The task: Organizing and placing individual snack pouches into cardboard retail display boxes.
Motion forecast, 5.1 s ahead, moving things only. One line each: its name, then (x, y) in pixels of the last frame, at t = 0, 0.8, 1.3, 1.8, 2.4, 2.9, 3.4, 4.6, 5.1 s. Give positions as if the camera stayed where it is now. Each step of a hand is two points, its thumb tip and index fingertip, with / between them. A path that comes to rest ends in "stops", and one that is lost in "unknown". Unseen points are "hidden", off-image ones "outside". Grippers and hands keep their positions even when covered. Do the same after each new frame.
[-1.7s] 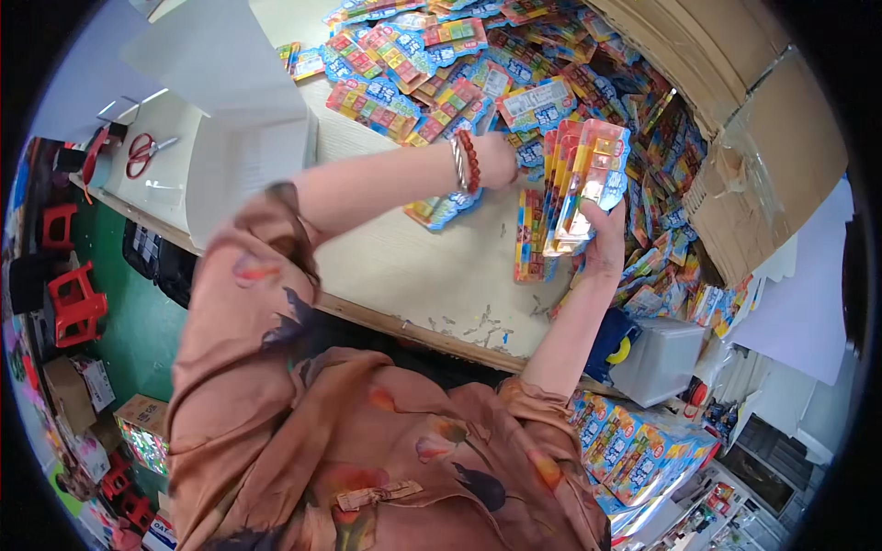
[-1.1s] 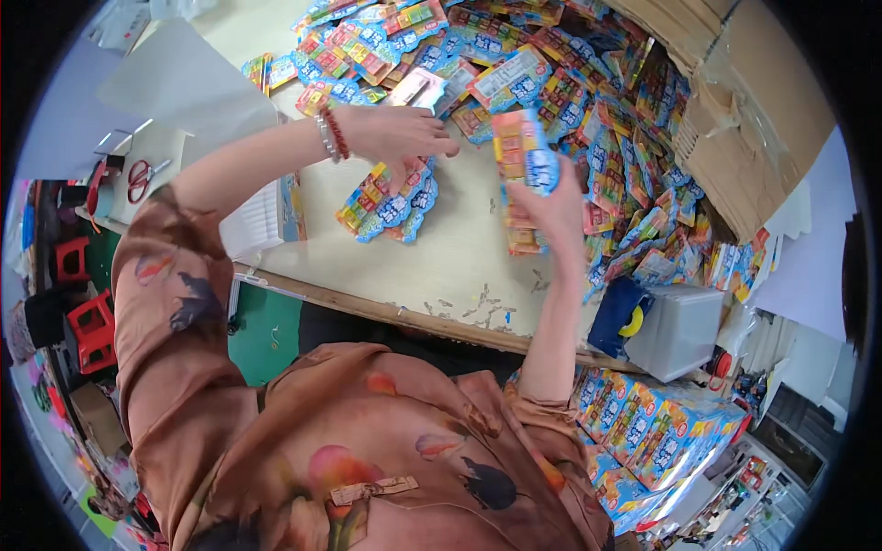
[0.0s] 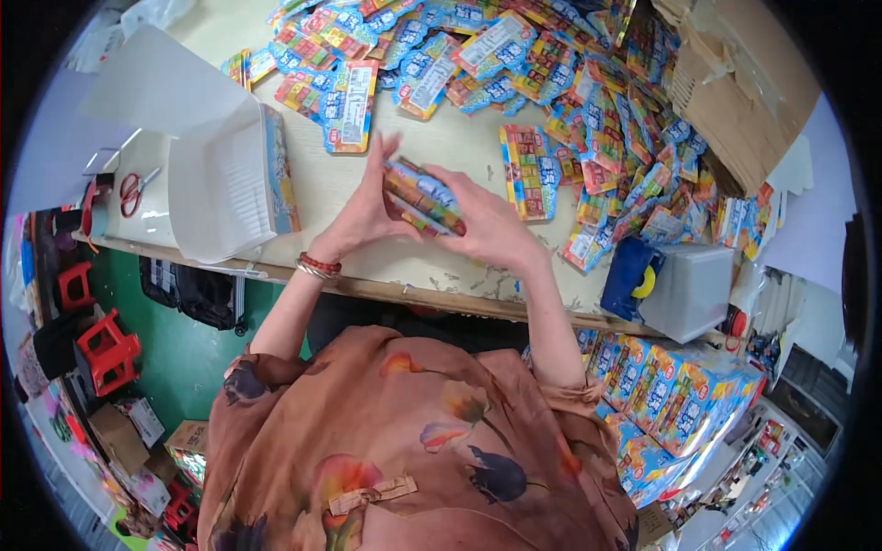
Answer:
stack of colorful snack pouches: (425, 197) (453, 216) (448, 231) (452, 233) (463, 238) (460, 242) (456, 241) (435, 224) (433, 222)
colorful snack pouch: (529, 171) (506, 158) (467, 141) (503, 120) (492, 194) (485, 192) hidden hidden hidden
colorful snack pouch: hidden hidden (594, 188) (594, 188) (594, 188) (562, 223) (471, 195) hidden hidden
left hand: (425, 231)/(373, 128) (432, 243)/(433, 159) (422, 253)/(430, 179) (429, 260)/(438, 196) (437, 258)/(439, 146) (433, 261)/(458, 188) (429, 261)/(417, 151) (415, 260)/(398, 168) (407, 259)/(396, 169)
right hand: (443, 238)/(430, 167) (539, 197)/(547, 195) (489, 172)/(511, 156) (511, 131)/(516, 101) (503, 232)/(505, 216) (570, 255)/(586, 192) (495, 200)/(492, 195) (518, 228)/(492, 186) (488, 225)/(491, 187)

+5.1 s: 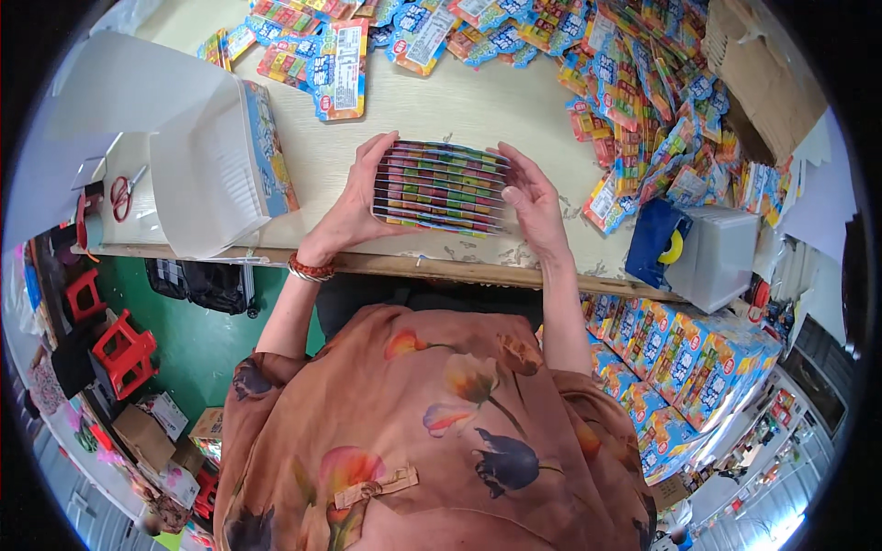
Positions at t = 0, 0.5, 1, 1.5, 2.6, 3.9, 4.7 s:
stack of colorful snack pouches: (441, 187) (442, 189) (444, 187) (388, 221) (241, 174) (252, 176) (276, 186)
left hand: (416, 230)/(395, 134) (419, 237)/(377, 128) (420, 224)/(397, 135) (363, 258)/(325, 185) (247, 215)/(205, 147) (253, 204)/(250, 130) (260, 227)/(243, 149)
right hand: (502, 188)/(501, 146) (504, 179)/(505, 150) (507, 186)/(509, 149) (410, 255)/(450, 146) (287, 168)/(286, 168) (290, 171)/(290, 178) (310, 144)/(316, 124)

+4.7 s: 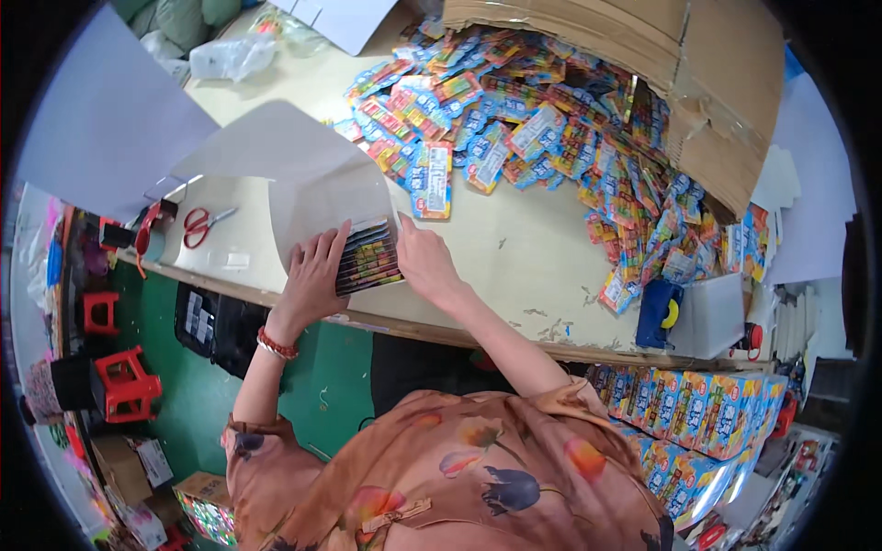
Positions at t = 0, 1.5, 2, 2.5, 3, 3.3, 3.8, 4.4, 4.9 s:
white cardboard display box: (338, 227) (397, 168) stops
stack of colorful snack pouches: (367, 258) (407, 193) stops
stack of colorful snack pouches: hidden (607, 196) (597, 185) (574, 188) (547, 183) (545, 180) (540, 173) (535, 172) (517, 173)
left hand: (340, 291)/(346, 220) (604, 188)/(590, 185) (617, 164)/(583, 158) (577, 178)/(557, 165) (544, 183)/(529, 165) (546, 176)/(528, 157) (549, 172)/(524, 158) (548, 188)/(525, 164) (527, 185)/(515, 166)
right hand: (399, 231)/(402, 217) (625, 195)/(651, 169) (608, 201)/(631, 167) (579, 211)/(617, 173) (606, 209)/(620, 190) (587, 226)/(602, 205) (627, 192)/(636, 192) (556, 211)/(556, 209) (581, 213)/(590, 202)

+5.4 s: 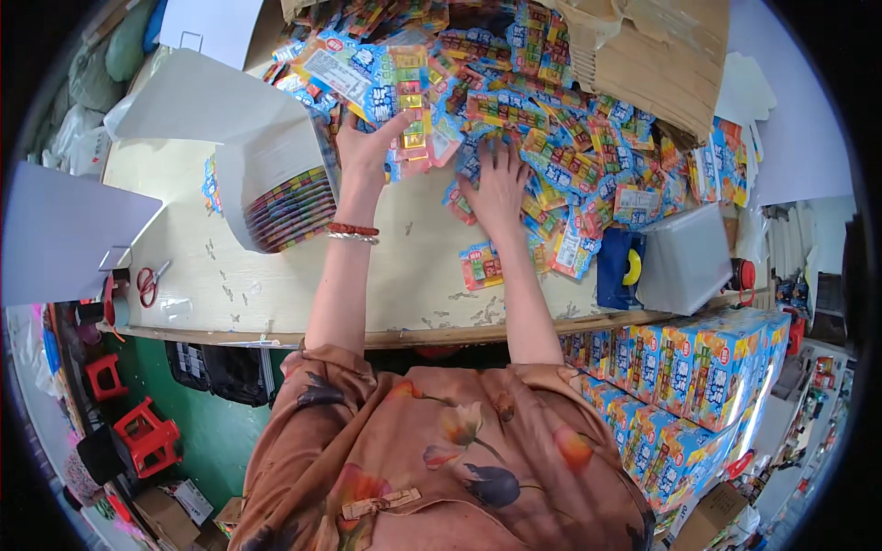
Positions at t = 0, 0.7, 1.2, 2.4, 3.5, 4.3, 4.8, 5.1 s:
stack of colorful snack pouches: (397, 103) (408, 217) (437, 237) (440, 264) (441, 270) (440, 261) (438, 274) (433, 274)
left hand: (413, 117)/(390, 101) (399, 264)/(384, 211) (425, 281)/(408, 203) (424, 289)/(403, 213) (420, 307)/(395, 226) (424, 301)/(398, 225) (421, 305)/(421, 246) (417, 302)/(420, 249)
right hand: (461, 178)/(478, 146) (475, 204)/(490, 175) (483, 208)/(477, 182) (565, 232)/(517, 216) (478, 204)/(486, 204) (500, 236)/(505, 220) (520, 252)/(533, 224) (551, 170)/(559, 159)

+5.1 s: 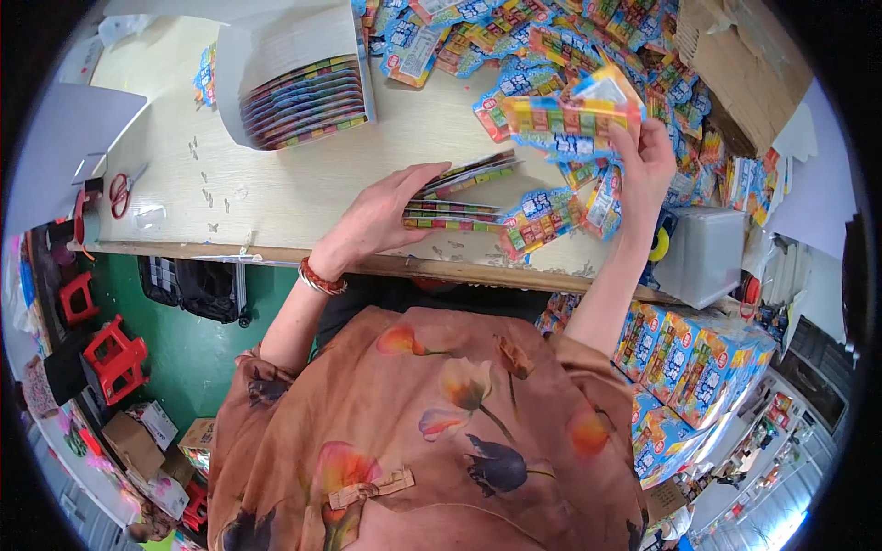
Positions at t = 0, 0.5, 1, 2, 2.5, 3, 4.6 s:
stack of colorful snack pouches: (458, 200) (458, 174) (460, 173) (459, 164) (464, 169) (452, 188) (450, 211)
left hand: (432, 228)/(450, 169) (440, 208)/(416, 138) (441, 209)/(435, 149) (441, 199)/(380, 100) (447, 207)/(385, 97) (438, 223)/(377, 124) (423, 245)/(414, 132)
right hand: (615, 125)/(624, 117) (430, 144)/(439, 130) (471, 128)/(465, 129) (478, 113)/(418, 94) (515, 111)/(487, 94) (528, 184)/(507, 152) (495, 202)/(483, 193)

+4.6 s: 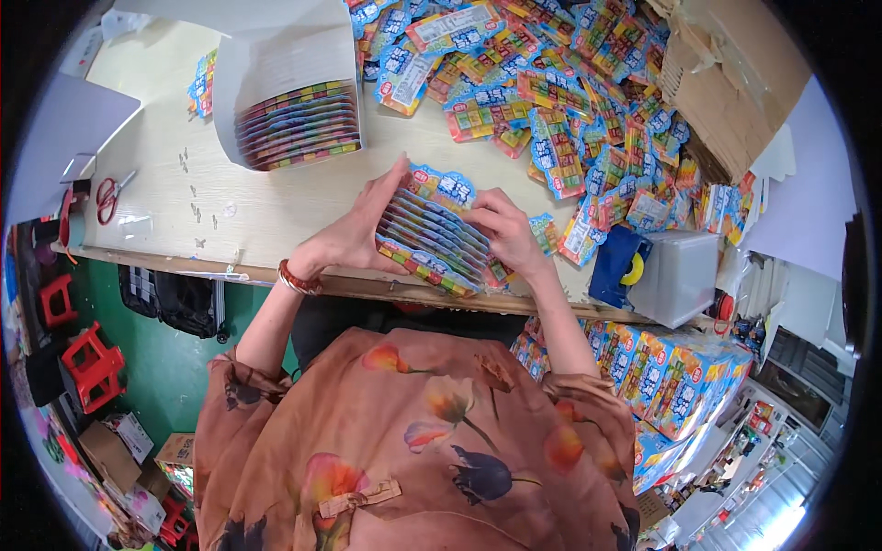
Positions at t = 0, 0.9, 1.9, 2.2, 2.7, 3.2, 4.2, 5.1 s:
stack of colorful snack pouches: (434, 237) (437, 248) (436, 234) (427, 225) (421, 228) (420, 224) (425, 219) (252, 80)
colorful snack pouch: (555, 152) (538, 157) hidden hidden hidden hidden hidden hidden
left hand: (408, 270)/(403, 159) (414, 275)/(412, 204) (410, 273)/(385, 168) (404, 266)/(370, 165) (396, 272)/(365, 166) (400, 273)/(356, 169) (406, 261)/(368, 162) (252, 136)/(196, 54)
right hand: (477, 229)/(466, 220) (534, 159)/(559, 133) (522, 208)/(480, 178) (518, 231)/(493, 173) (489, 214)/(478, 178) (474, 216)/(474, 184) (481, 205)/(482, 180) (369, 29)/outside

